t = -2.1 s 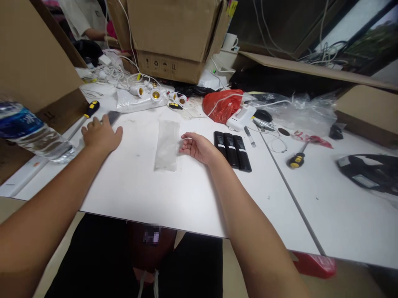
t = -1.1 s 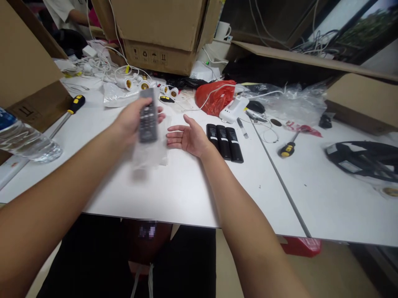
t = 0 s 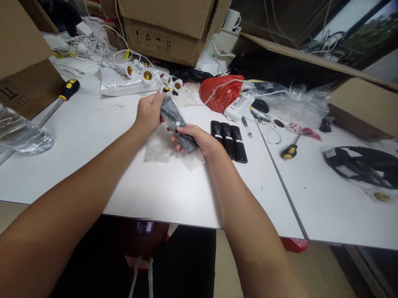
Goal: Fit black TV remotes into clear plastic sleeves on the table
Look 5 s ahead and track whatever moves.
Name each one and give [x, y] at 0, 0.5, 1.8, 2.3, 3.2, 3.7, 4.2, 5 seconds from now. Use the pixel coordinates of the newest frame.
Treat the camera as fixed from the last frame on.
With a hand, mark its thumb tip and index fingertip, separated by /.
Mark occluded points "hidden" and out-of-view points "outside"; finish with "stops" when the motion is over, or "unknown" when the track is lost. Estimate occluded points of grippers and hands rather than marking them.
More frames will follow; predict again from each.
black TV remote: [178, 125] [181, 129] [184, 133] [180, 128] [181, 134] [202, 111] [202, 127] [205, 135]
clear plastic sleeve: [182, 131] [183, 131] [179, 121] [172, 112] [136, 90] [140, 97] [144, 102] [150, 109]
left hand: [163, 86]/[163, 106] [170, 93]/[164, 108] [176, 95]/[176, 103] [166, 85]/[166, 94] [123, 73]/[127, 78] unknown
right hand: [177, 129]/[174, 130] [176, 132]/[169, 133] [179, 130]/[171, 133] [180, 131]/[169, 134] [178, 134]/[169, 134] [195, 124]/[207, 101] [200, 134]/[205, 118] [199, 134]/[204, 121]

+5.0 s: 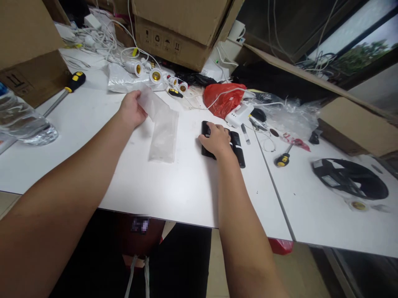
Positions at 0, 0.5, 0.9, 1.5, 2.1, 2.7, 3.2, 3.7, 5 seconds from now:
clear plastic sleeve: [155, 108] [157, 107] [157, 109] [160, 115] [162, 119] [162, 115] [168, 107] [171, 110] [171, 115]
left hand: [143, 88]/[147, 87] [141, 90]/[148, 87] [142, 90]/[149, 87] [148, 92]/[150, 88] [147, 91]/[151, 88] [144, 89]/[149, 86] [132, 79]/[139, 87] [142, 80]/[144, 96] [142, 83]/[140, 96]
right hand: [202, 137]/[207, 125] [202, 131]/[205, 121] [201, 125]/[203, 115] outside/[173, 278] [176, 109]/[178, 108] [175, 122]/[178, 128] [201, 114]/[202, 115] [195, 116]/[196, 109] [209, 110]/[206, 120]

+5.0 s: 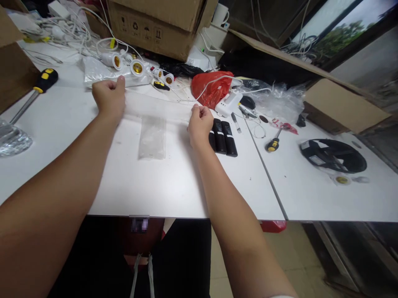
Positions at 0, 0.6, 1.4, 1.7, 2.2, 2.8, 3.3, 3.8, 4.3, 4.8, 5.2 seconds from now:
black TV remote: [199, 130] [199, 130] [199, 130] [199, 130] [199, 130] [199, 130] [196, 130] [194, 124] [197, 105] [191, 105] [177, 111]
clear plastic sleeve: [158, 109] [146, 120] [141, 117] [141, 116] [144, 117] [149, 115] [138, 108] [140, 108] [131, 105] [133, 108] [126, 110]
left hand: [123, 78]/[123, 92] [169, 131]/[177, 107] [165, 125]/[172, 114] [164, 125]/[171, 116] [168, 127]/[176, 122] [159, 123]/[164, 116] [151, 114]/[156, 105] [152, 115]/[157, 106] [145, 109]/[147, 98] [150, 112]/[154, 102] [156, 115]/[163, 111]
right hand: [197, 102]/[195, 112] [178, 107]/[180, 115] [165, 112]/[173, 117] [168, 122]/[172, 119] [167, 122]/[170, 119] [176, 121]/[176, 114] [194, 129]/[201, 122] [196, 137]/[197, 127] [206, 100]/[212, 104] [202, 99]/[207, 105] [188, 105]/[189, 109]

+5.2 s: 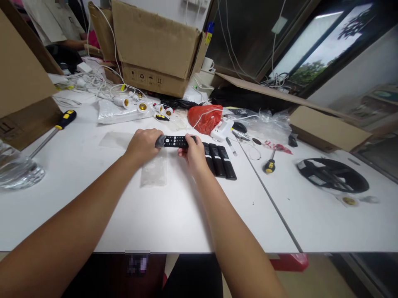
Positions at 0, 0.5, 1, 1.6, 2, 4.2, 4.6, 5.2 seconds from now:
black TV remote: [176, 142] [169, 148] [170, 139] [167, 135] [170, 137] [164, 136] [163, 136] [158, 129]
clear plastic sleeve: [131, 141] [133, 139] [144, 120] [140, 112] [146, 118] [144, 130] [143, 130] [143, 122]
left hand: [157, 144]/[163, 140] [163, 146]/[170, 143] [170, 147]/[184, 133] [158, 121]/[158, 124] [162, 125]/[160, 126] [150, 117]/[151, 123] [151, 118]/[150, 125] [142, 111]/[144, 115]
right hand: [185, 135]/[186, 138] [172, 145]/[176, 143] [179, 142]/[178, 135] [179, 142]/[177, 133] [183, 146]/[179, 135] [133, 274]/[138, 252] unknown

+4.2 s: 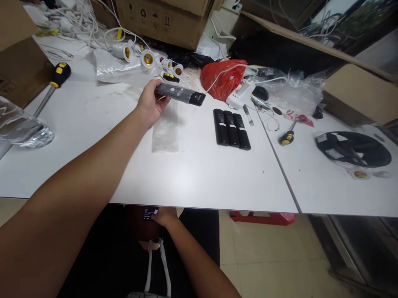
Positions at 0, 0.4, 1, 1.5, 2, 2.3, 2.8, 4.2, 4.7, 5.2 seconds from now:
black TV remote: [180, 94] [179, 94] [171, 85] [181, 98] [182, 98] [183, 101] [179, 98] [167, 91] [164, 87] [168, 86]
clear plastic sleeve: [152, 91] [152, 91] [150, 80] [166, 85] [170, 90] [172, 91] [172, 92] [167, 90] [164, 87] [168, 86]
left hand: [160, 73]/[160, 82] [160, 74]/[159, 85] [149, 63]/[152, 71] [170, 77]/[168, 84] [166, 73]/[170, 85] [168, 72]/[174, 85] [172, 80]/[174, 87] [157, 71]/[164, 80] [157, 71]/[162, 79] [150, 67]/[160, 74]

